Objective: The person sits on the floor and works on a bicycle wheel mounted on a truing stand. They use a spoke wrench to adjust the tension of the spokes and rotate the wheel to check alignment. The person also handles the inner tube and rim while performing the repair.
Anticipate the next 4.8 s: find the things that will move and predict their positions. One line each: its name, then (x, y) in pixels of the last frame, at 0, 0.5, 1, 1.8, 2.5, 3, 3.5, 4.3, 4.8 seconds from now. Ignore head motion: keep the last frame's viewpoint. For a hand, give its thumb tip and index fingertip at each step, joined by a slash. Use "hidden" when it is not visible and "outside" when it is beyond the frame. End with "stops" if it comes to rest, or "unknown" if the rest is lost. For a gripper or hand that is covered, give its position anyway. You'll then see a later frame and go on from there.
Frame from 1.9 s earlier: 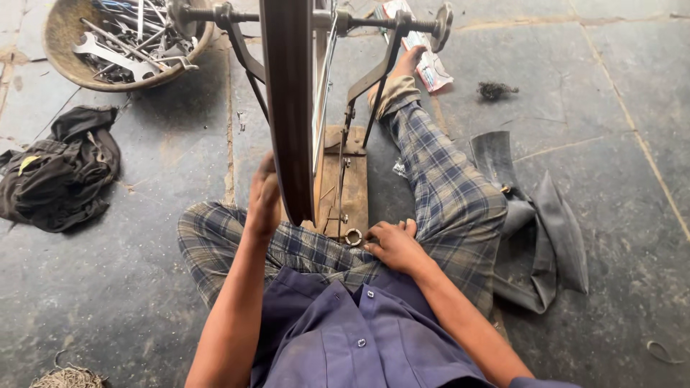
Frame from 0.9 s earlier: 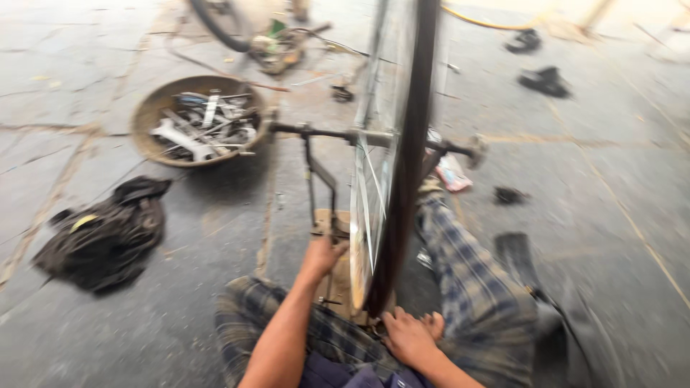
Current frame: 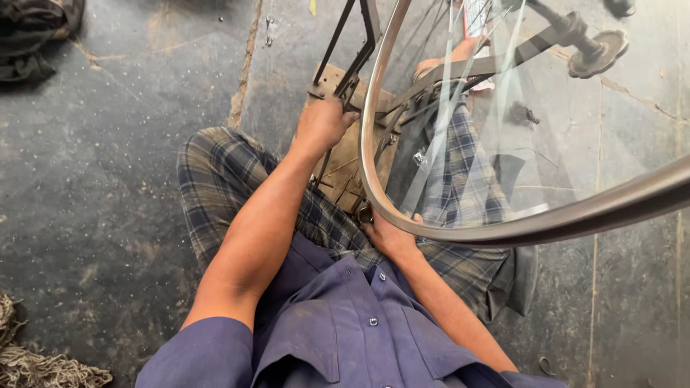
bicycle wheel: (491, 81) (495, 80) (498, 80) (480, 29) (442, 4) outside outside outside outside
round metal spoke wrench: (364, 214) hidden hidden (362, 226) (373, 211) (384, 209) (392, 211) (393, 207) (387, 210)
left hand: (358, 117)/(337, 119) (357, 114)/(336, 116) (358, 114)/(340, 119) (353, 127)/(336, 122) (345, 125)/(332, 123) (337, 126)/(323, 119) (340, 123)/(327, 112) (337, 118)/(321, 108) (342, 124)/(324, 119)
right hand: (364, 226)/(372, 198) (364, 222)/(373, 207) (365, 223)/(377, 209) (359, 230)/(362, 223) (377, 209)/(369, 212) (383, 199)/(374, 207) (397, 197)/(382, 206) (387, 202)/(387, 196) (386, 207)/(383, 199)

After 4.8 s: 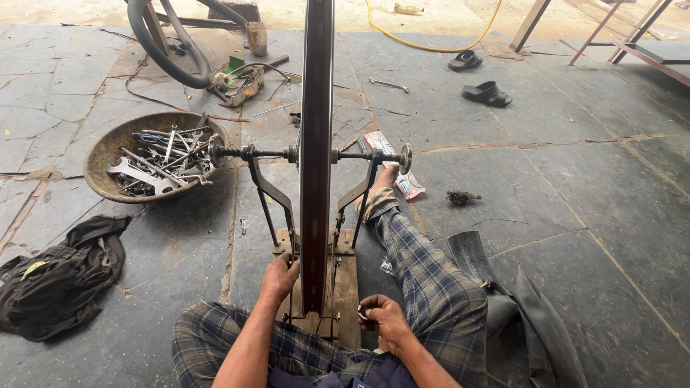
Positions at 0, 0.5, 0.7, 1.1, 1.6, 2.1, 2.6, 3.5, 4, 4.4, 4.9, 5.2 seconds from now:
bicycle wheel: (316, 154) (312, 152) (307, 154) (296, 153) (295, 155) (294, 158) (296, 158) (282, 156) (281, 156) (282, 159) stops
round metal spoke wrench: (363, 313) (367, 310) (366, 310) (364, 310) (363, 313) (363, 315) (361, 317) (373, 301) stops
left hand: (302, 258)/(293, 259) (302, 260)/(289, 255) (301, 260)/(290, 255) (292, 264)/(292, 260) (287, 263)/(289, 263) (291, 270)/(289, 266) (292, 268)/(290, 262) (288, 273)/(288, 273) (290, 265)/(288, 264) (293, 265)/(291, 263) (286, 267)/(283, 276) (277, 267)/(284, 273)
right hand: (367, 310)/(362, 304) (367, 310)/(363, 301) (364, 308)/(362, 301) (363, 303)/(360, 301) (362, 303)/(359, 304) (362, 304)/(358, 306) (361, 305)/(357, 307) (387, 287)/(370, 289) stops

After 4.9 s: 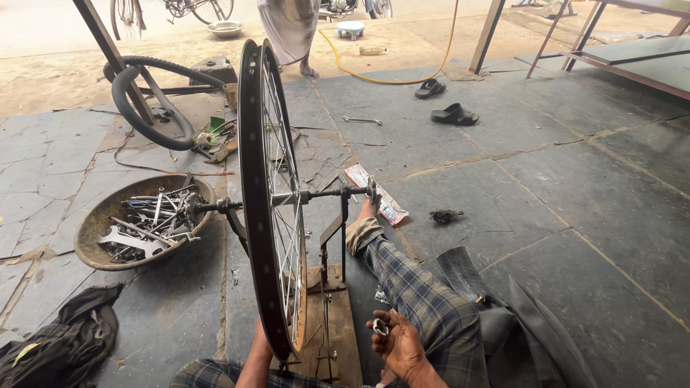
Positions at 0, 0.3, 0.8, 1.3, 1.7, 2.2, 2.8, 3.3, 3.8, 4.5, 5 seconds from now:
bicycle wheel: (274, 198) (274, 198) (271, 197) (272, 196) (283, 195) (287, 191) (279, 196) (269, 193) (271, 190) (276, 196) (281, 190)
round metal spoke wrench: (381, 328) (380, 328) (379, 329) (379, 329) (378, 291) (383, 269) (372, 342) (367, 343) stops
left hand: (291, 301)/(290, 310) (283, 301)/(290, 307) (280, 304)/(288, 308) (286, 306)/(292, 312) (295, 310)/(293, 308) (295, 308)/(284, 303) (295, 317)/(281, 282) (288, 321)/(292, 292) (292, 329)/(294, 314) (284, 305)/(291, 278) (283, 333)/(300, 319)
right hand: (393, 309)/(375, 313) (393, 310)/(375, 315) (391, 310)/(373, 315) (390, 309)/(373, 315) (397, 276)/(375, 276) (399, 253)/(379, 251) (376, 320)/(365, 323) (369, 322)/(358, 326) (366, 321)/(357, 326) (360, 332)/(356, 325) (362, 331)/(357, 329)

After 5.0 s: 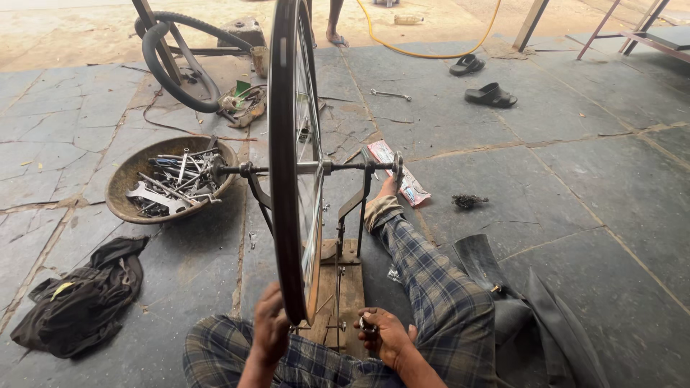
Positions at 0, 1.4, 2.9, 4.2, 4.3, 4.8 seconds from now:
bicycle wheel: (295, 167) (288, 174) (303, 168) (370, 159) (376, 157) (398, 188)
round metal spoke wrench: (367, 324) (360, 314) (370, 310) (391, 329) (391, 330) (379, 318)
left hand: (287, 308)/(305, 297) (299, 277)/(300, 275) (307, 271)/(310, 270) (326, 262)/(321, 272) (329, 261)/(322, 271) (332, 257)/(322, 265)
right hand: (366, 315)/(361, 313) (364, 323)/(358, 303) (373, 303)/(368, 308) (384, 309)/(384, 311) (384, 308)/(383, 312) (383, 298)/(377, 299)

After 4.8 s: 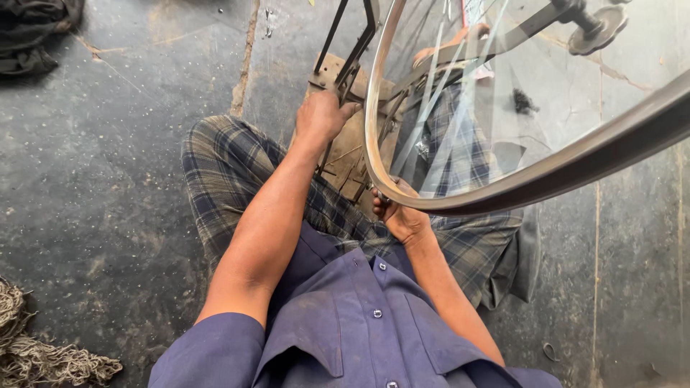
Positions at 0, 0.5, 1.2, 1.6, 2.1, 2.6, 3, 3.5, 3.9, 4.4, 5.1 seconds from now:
bicycle wheel: (496, 70) (492, 72) (498, 61) (502, 64) (505, 23) (472, 4) outside (472, 5) outside outside (512, 41)
right hand: (396, 182)/(386, 179) (369, 187)/(379, 171) (364, 187)/(368, 176) (382, 200)/(405, 175) (374, 204)/(376, 195) (375, 208)/(382, 186) (371, 200)/(374, 186) (383, 207)/(385, 200) (395, 206)/(396, 202) (372, 188)/(380, 170) (387, 179)/(392, 165)

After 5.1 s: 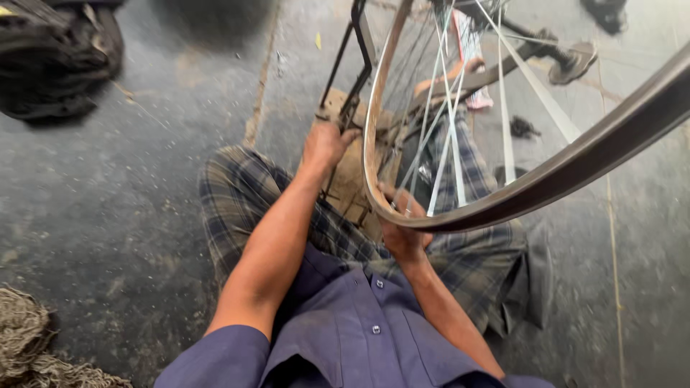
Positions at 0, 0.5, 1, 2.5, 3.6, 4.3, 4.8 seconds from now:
bicycle wheel: (491, 75) (459, 105) (461, 101) (399, 100) (392, 9) (395, 8) (399, 16)
left hand: (358, 135)/(338, 142) (355, 127)/(337, 131) (355, 125)/(338, 131) (365, 142)/(359, 135) (318, 123)/(331, 123) (333, 157)/(326, 144) (329, 152)/(324, 139)
right hand: (376, 201)/(381, 188) (382, 214)/(391, 201) (403, 220)/(411, 205) (387, 156)/(386, 148) (359, 168)/(369, 147) (358, 160)/(353, 155) (353, 156)/(349, 156)

